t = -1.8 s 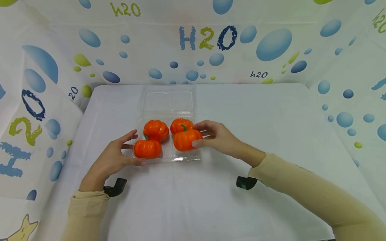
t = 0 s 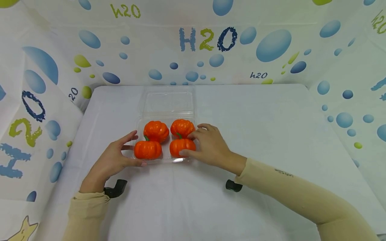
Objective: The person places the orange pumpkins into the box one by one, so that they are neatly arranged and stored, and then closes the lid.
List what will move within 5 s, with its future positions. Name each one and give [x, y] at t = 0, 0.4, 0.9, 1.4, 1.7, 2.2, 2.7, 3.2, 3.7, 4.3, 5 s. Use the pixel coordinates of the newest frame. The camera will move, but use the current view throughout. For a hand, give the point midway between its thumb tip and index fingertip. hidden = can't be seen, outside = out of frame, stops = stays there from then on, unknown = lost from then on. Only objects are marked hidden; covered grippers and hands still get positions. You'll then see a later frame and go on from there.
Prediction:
right hand: [180, 147] [182, 147] [188, 147] [192, 136] [189, 112] [193, 73] [198, 86] [196, 92] [196, 90] [200, 84] [196, 122]

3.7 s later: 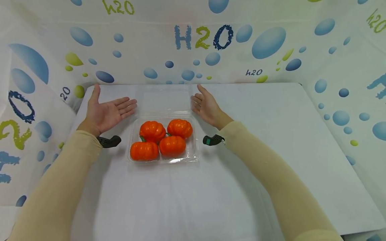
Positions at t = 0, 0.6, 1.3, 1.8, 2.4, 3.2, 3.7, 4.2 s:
left hand: [110, 91] [101, 84] [112, 126] [118, 147] [122, 161] [121, 163] stops
right hand: [192, 90] [197, 84] [192, 124] [192, 142] [190, 159] [189, 161] stops

